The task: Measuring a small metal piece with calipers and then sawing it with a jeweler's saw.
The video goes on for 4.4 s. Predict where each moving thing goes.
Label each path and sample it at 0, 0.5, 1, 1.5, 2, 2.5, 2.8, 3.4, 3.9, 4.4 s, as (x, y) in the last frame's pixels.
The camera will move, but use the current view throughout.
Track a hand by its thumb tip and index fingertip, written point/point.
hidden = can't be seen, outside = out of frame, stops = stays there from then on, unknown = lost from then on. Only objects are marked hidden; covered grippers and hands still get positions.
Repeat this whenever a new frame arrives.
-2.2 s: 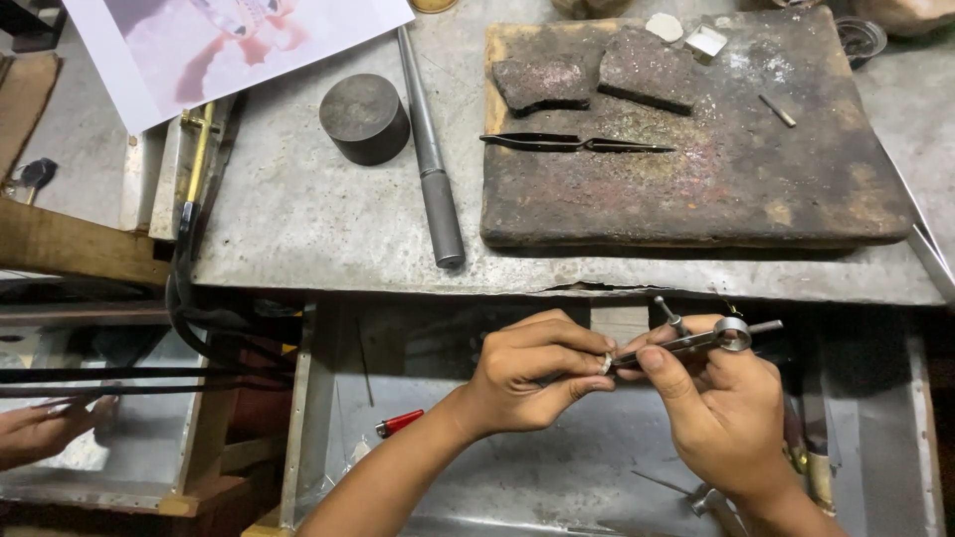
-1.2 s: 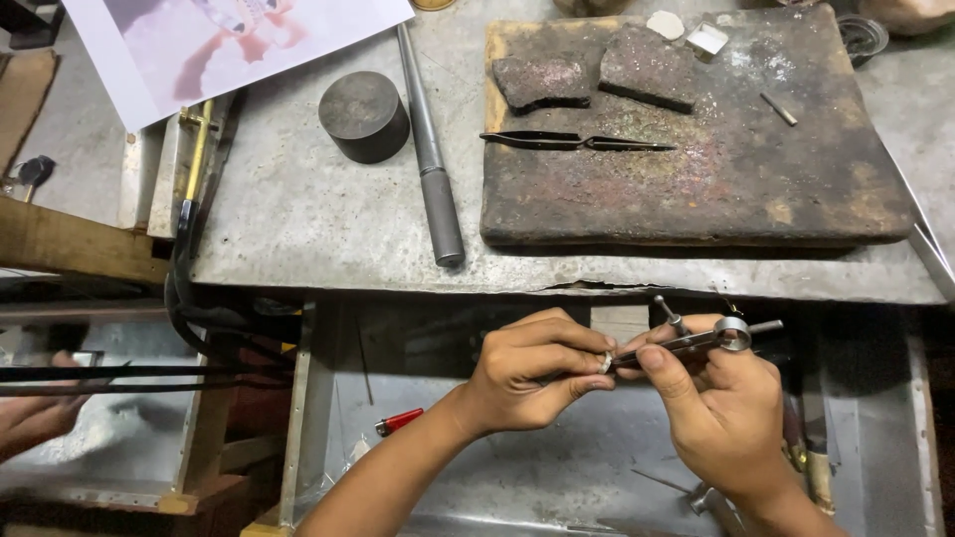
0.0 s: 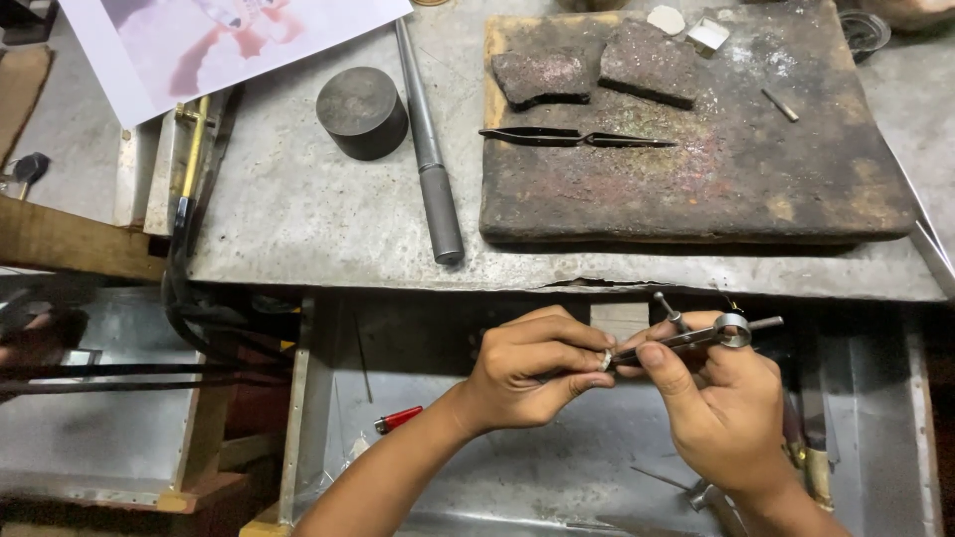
steel spring divider calipers: (692, 339) (693, 339) (692, 336) (686, 334) (677, 381) (639, 472) stops
small silver metal piece: (606, 359) (607, 360) (605, 359) (604, 359) (603, 359) (605, 361) (605, 362) (661, 428) (636, 382) (639, 379)
jeweler's saw: hidden hidden hidden hidden hidden (721, 413) (724, 408) (875, 442) (677, 423) (685, 423)
left hand: (612, 385)/(602, 368) (613, 383)/(604, 369) (610, 379)/(601, 368) (607, 379)/(601, 368) (608, 377)/(597, 367) (610, 380)/(598, 372) (612, 380)/(597, 372) (666, 454)/(653, 441) (631, 403)/(639, 367) (629, 399)/(641, 367)
right hand: (646, 346)/(647, 344) (646, 346)/(647, 344) (647, 341)/(643, 345) (652, 344)/(657, 342) (669, 406)/(661, 377) (774, 433)/(796, 415) (755, 426)/(765, 397) (804, 469)/(789, 438) (661, 457)/(661, 418) (655, 447)/(656, 412)

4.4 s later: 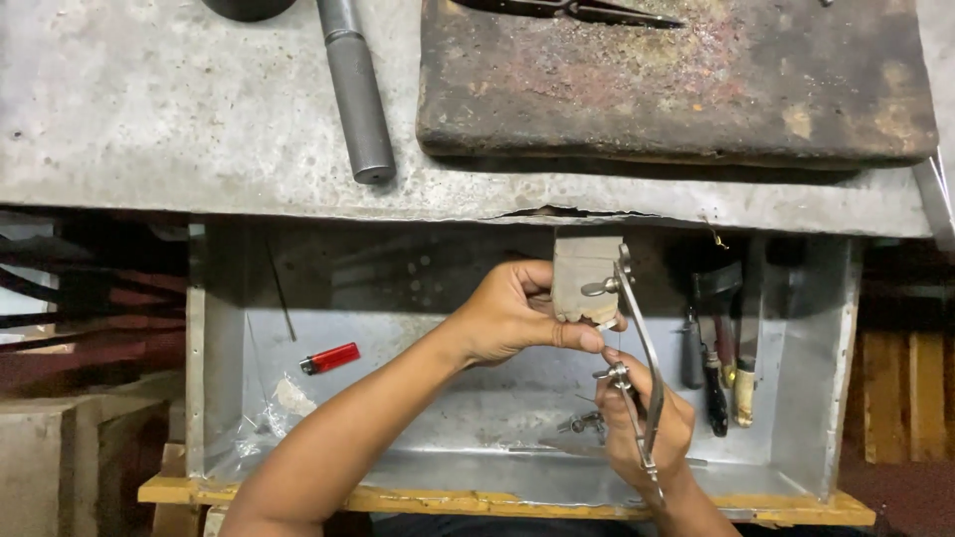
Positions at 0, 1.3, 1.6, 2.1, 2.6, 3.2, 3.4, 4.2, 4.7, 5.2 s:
jeweler's saw: (645, 365) (628, 361) stops

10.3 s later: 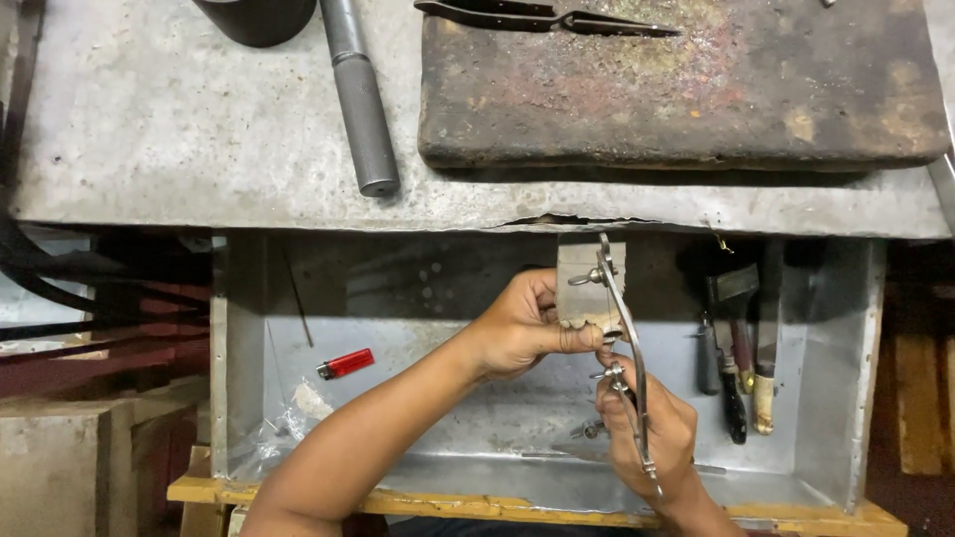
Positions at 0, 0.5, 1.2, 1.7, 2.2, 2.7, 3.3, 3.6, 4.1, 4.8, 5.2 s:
jeweler's saw: (637, 361) (635, 361) (632, 359) (631, 363) (631, 379) (633, 384) (627, 377) (622, 358) (620, 356) (615, 354) (629, 371)
right hand: (611, 397)/(610, 358) (611, 397)/(612, 356) (608, 401)/(613, 357) (610, 404)/(615, 364) (613, 413)/(615, 377) (615, 417)/(618, 382) (616, 414)/(619, 378) (611, 396)/(615, 351) (610, 396)/(615, 351) (611, 391)/(614, 352) (621, 411)/(624, 371)

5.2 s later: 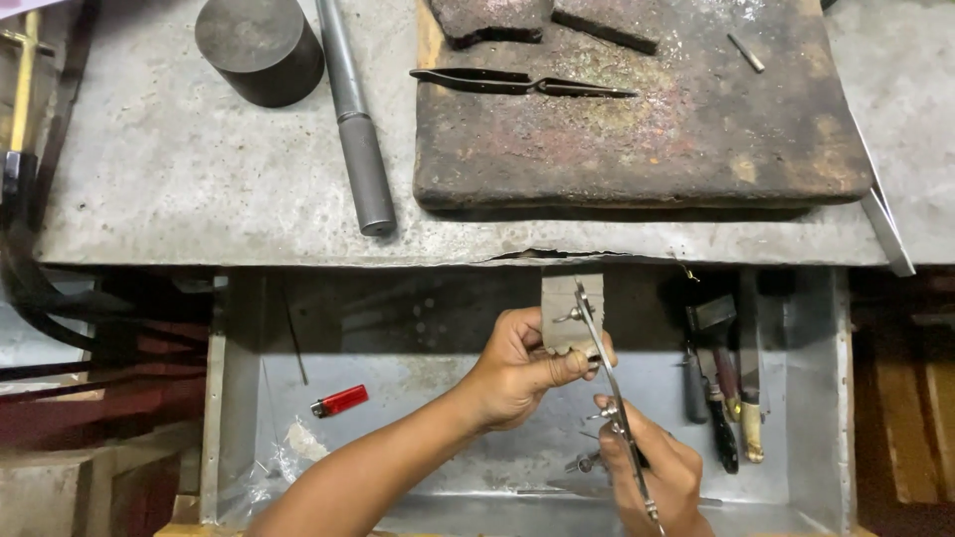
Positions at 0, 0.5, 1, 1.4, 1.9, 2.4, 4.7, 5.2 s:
small silver metal piece: (592, 357) (593, 358) (592, 357) (599, 358) (596, 360) (593, 358) (596, 360) (595, 378)
jeweler's saw: (615, 398) (608, 379) (607, 385) (624, 392) (609, 372) (613, 402) outside (843, 393)
left hand: (588, 361)/(601, 347) (587, 364)/(598, 349) (588, 361)/(600, 347) (593, 364)/(593, 346) (589, 362)/(603, 348) (589, 361)/(600, 348) (595, 378)/(599, 353) (597, 393)/(588, 353)
right hand: (609, 437)/(610, 398) (600, 417)/(604, 375) (599, 429)/(602, 390) (610, 436)/(615, 400) (598, 420)/(604, 373) (605, 446)/(607, 409) (692, 512)/(673, 513) (611, 397)/(606, 381)

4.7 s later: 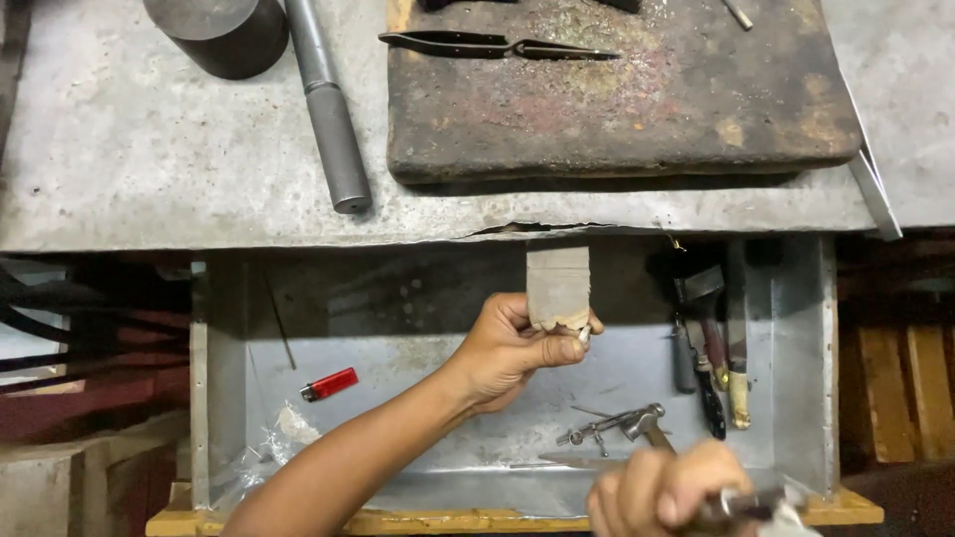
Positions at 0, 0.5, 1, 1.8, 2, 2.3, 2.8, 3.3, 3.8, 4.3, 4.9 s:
small silver metal piece: (583, 336) (582, 353) (589, 355) (583, 339) stops
jeweler's saw: (783, 515) (830, 360) (831, 387) (606, 364) (602, 360) (608, 360) (608, 362) (599, 359) stops
right hand: (678, 484)/(659, 485) (598, 372)/(594, 356) (605, 362)/(603, 348) (595, 397)/(585, 366) (594, 392)/(585, 361) (593, 392)/(582, 364) (595, 395)/(588, 365) (591, 392)/(584, 363) (590, 390)/(580, 365) (589, 391)/(579, 367) (585, 392)/(582, 358)

